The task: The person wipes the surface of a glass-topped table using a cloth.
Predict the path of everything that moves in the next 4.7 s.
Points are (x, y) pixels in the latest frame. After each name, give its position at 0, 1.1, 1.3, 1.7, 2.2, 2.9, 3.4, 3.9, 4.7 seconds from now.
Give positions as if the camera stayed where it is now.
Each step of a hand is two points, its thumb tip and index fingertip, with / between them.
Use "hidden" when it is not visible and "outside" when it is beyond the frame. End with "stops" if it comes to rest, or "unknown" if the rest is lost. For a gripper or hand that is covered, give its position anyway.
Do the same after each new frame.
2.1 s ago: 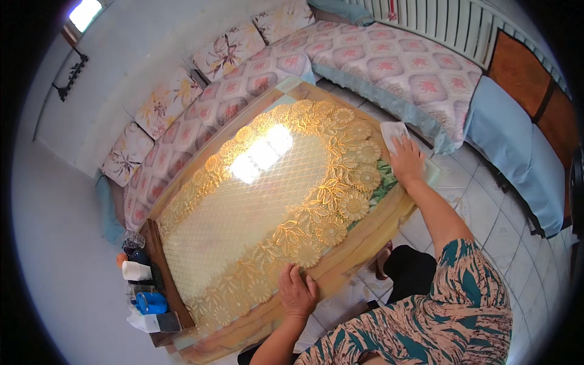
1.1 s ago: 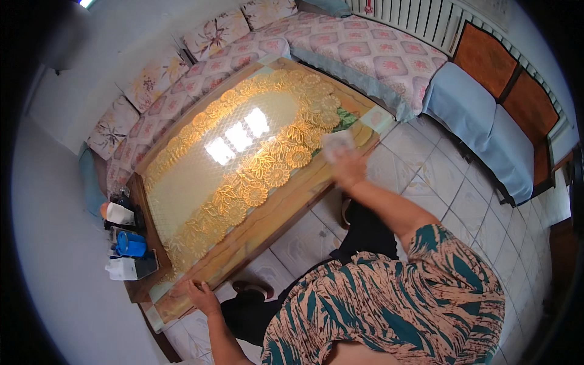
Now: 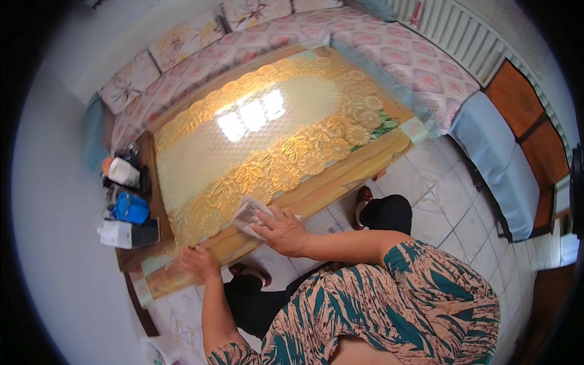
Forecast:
folded pale pink cloth: (254, 218) (269, 186) (357, 139) (243, 220) (246, 230) (200, 238) (208, 224) (214, 223) (214, 196)
left hand: (196, 248)/(185, 247) (199, 246)/(189, 246) (201, 245)/(190, 245) (198, 244)/(188, 242) (272, 224)/(242, 212) (220, 256)/(207, 235) (223, 228)/(187, 220) (226, 235)/(210, 219) (222, 202)/(211, 188)
right hand: (270, 233)/(259, 221) (285, 201)/(274, 186) (351, 161)/(351, 144) (259, 233)/(250, 213) (341, 195)/(348, 179) (346, 200)/(346, 186) (348, 197)/(348, 190) (342, 195)/(341, 192) (335, 199)/(335, 194)

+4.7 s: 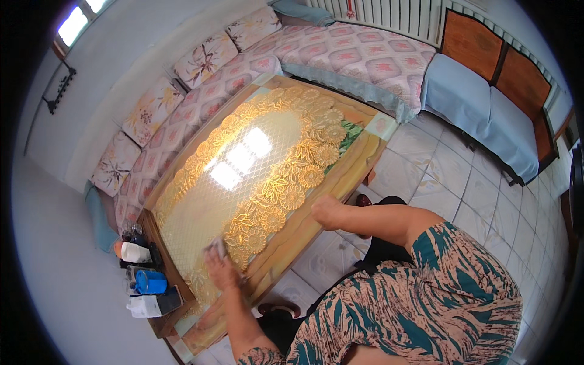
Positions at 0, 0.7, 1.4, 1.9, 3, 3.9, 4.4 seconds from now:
folded pale pink cloth: (217, 254) (208, 313) (203, 296) (253, 270) (254, 253) (205, 311) (237, 277)
left hand: (226, 257)/(212, 247) (222, 312)/(207, 311) (213, 298)/(201, 293) (265, 280)/(249, 268) (264, 263)/(251, 248) (219, 316)/(205, 309) (246, 285)/(233, 273)
right hand: (325, 222)/(324, 217) (324, 224)/(322, 220) (325, 214)/(324, 213) (326, 214)/(326, 213) (326, 211)/(326, 211) (334, 210)/(332, 209) (321, 235)/(314, 226)

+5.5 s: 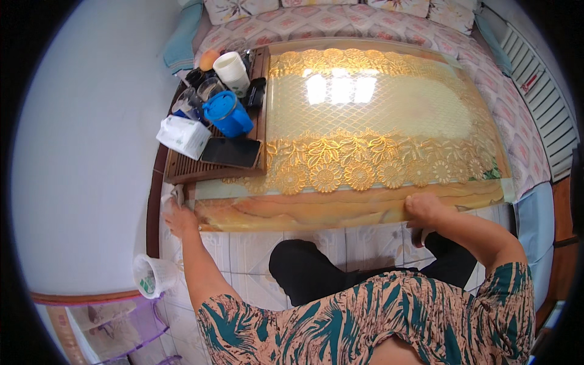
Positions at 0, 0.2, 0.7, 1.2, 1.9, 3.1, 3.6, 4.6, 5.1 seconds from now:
folded pale pink cloth: (173, 201) (173, 201) (224, 201) (305, 180) (367, 180) (389, 169) (430, 161) (487, 165) (403, 165)
left hand: (183, 207)/(172, 198) (183, 208)/(172, 198) (233, 214)/(222, 196) (308, 195)/(302, 173) (370, 194)/(370, 172) (358, 166)/(349, 156) (357, 165)/(348, 149) (358, 171)/(346, 154) (355, 171)/(344, 154)
right hand: (409, 227)/(412, 208) (408, 227)/(410, 208) (395, 223)/(397, 203) (388, 211)/(393, 201) (396, 243)/(400, 239) (371, 196)/(387, 168) (425, 181)/(429, 166) (480, 179)/(482, 169) (402, 183)/(403, 170)

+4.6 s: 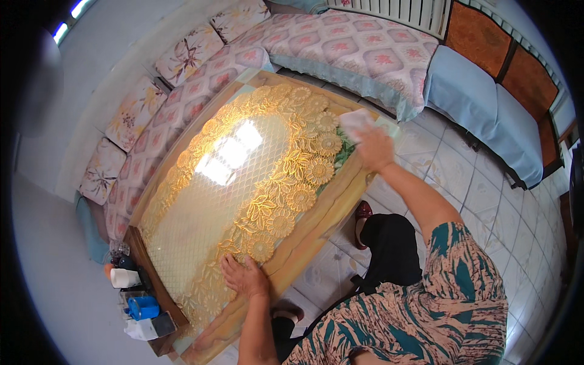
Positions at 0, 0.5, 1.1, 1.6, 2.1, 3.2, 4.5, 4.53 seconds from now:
folded pale pink cloth: (357, 125) (268, 229) (375, 117) (290, 173) (259, 119) (309, 161) (321, 206) (314, 218)
left hand: (247, 259)/(228, 255) (245, 261)/(226, 257) (248, 263)/(228, 258) (247, 264)/(228, 259) (249, 269)/(229, 265) (247, 260)/(228, 255) (235, 290)/(219, 289) (235, 291)/(219, 289)
right hand: (360, 146)/(355, 134) (280, 244)/(271, 234) (373, 136)/(374, 120) (299, 197)/(289, 181) (263, 132)/(258, 125) (320, 180)/(308, 167) (329, 229)/(319, 214) (326, 235)/(316, 222)

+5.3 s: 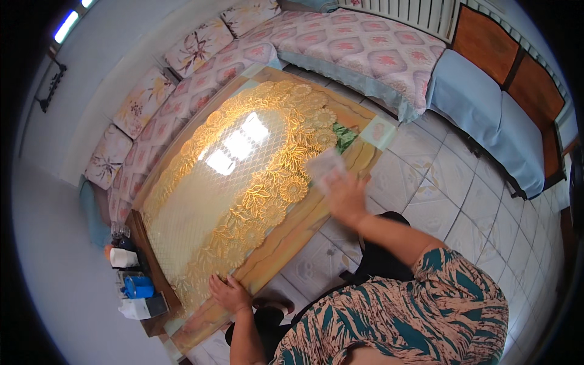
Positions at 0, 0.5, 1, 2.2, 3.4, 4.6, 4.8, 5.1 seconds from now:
folded pale pink cloth: (327, 170) (289, 165) (297, 133) (300, 149) (242, 243) (267, 193) (229, 205) (177, 267)
left hand: (228, 279)/(213, 276) (230, 278)/(214, 275) (232, 280)/(215, 277) (235, 281)/(217, 278) (250, 252)/(229, 244) (287, 209)/(276, 189) (245, 217)/(236, 202) (189, 270)/(179, 262)
right hand: (331, 195)/(326, 179) (304, 184)/(294, 174) (294, 151)/(294, 142) (299, 174)/(298, 153) (307, 215)/(304, 198) (298, 202)/(299, 180) stops

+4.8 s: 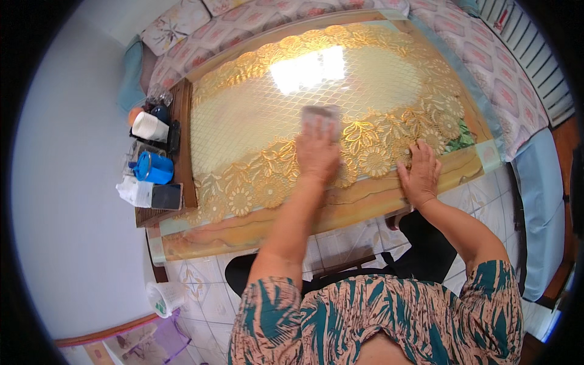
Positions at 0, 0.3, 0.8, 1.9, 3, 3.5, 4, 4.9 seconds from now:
folded pale pink cloth: (320, 123) (212, 161) (338, 142) (342, 141) (203, 151) (222, 200) (238, 183) (215, 203)
left hand: (331, 146)/(329, 124) (226, 170)/(217, 156) (344, 165)/(341, 142) (345, 166)/(346, 143) (215, 159)/(208, 147) (235, 214)/(225, 198) (253, 198)/(243, 182) (228, 215)/(220, 200)
right hand: (400, 164)/(413, 146) (402, 163)/(413, 144) (401, 165)/(414, 146) (399, 169)/(412, 148) (406, 167)/(416, 146) (411, 162)/(417, 150) (406, 251)/(406, 246) (391, 252)/(392, 248)

